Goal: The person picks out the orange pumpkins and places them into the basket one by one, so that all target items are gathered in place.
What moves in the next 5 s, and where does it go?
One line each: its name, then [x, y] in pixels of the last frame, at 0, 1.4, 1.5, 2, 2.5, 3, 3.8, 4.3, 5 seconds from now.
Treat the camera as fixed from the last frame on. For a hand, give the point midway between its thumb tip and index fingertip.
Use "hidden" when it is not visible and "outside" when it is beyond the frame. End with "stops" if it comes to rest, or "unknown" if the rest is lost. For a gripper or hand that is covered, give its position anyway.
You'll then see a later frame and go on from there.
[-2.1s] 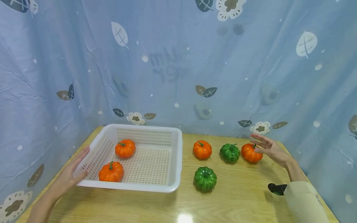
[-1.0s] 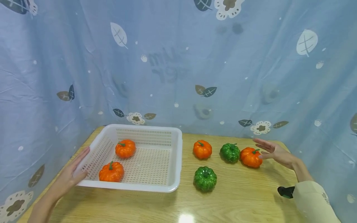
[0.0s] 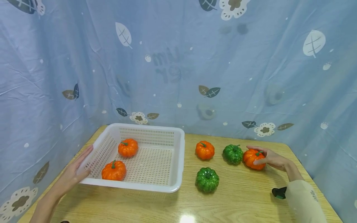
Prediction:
large orange pumpkin: [254, 159] [255, 152] [253, 151] [237, 147] [219, 148] [192, 151] [158, 164] [155, 169] [157, 173]
right hand: [252, 155] [253, 147] [251, 146] [236, 142] [216, 143] [188, 149] [156, 163] [154, 169] [156, 176]

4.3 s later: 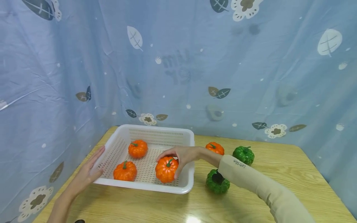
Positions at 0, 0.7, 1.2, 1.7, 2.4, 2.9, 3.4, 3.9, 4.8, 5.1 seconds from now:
large orange pumpkin: [167, 170] [168, 174] [169, 176] stops
right hand: [165, 170] [167, 177] [167, 178] [167, 178] [166, 174] [174, 157] [209, 148] [220, 148] [217, 148] [214, 152]

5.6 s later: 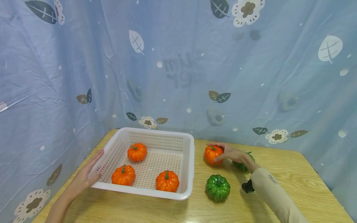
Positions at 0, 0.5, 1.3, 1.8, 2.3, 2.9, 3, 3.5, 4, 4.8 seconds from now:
small orange pumpkin: [214, 155] [219, 151] [210, 149] [198, 148] [187, 151] [177, 151] [175, 151] [171, 150] [170, 155] [170, 159]
right hand: [212, 153] [216, 151] [207, 146] [195, 147] [185, 151] [176, 151] [174, 151] [171, 150] [169, 154] [170, 160]

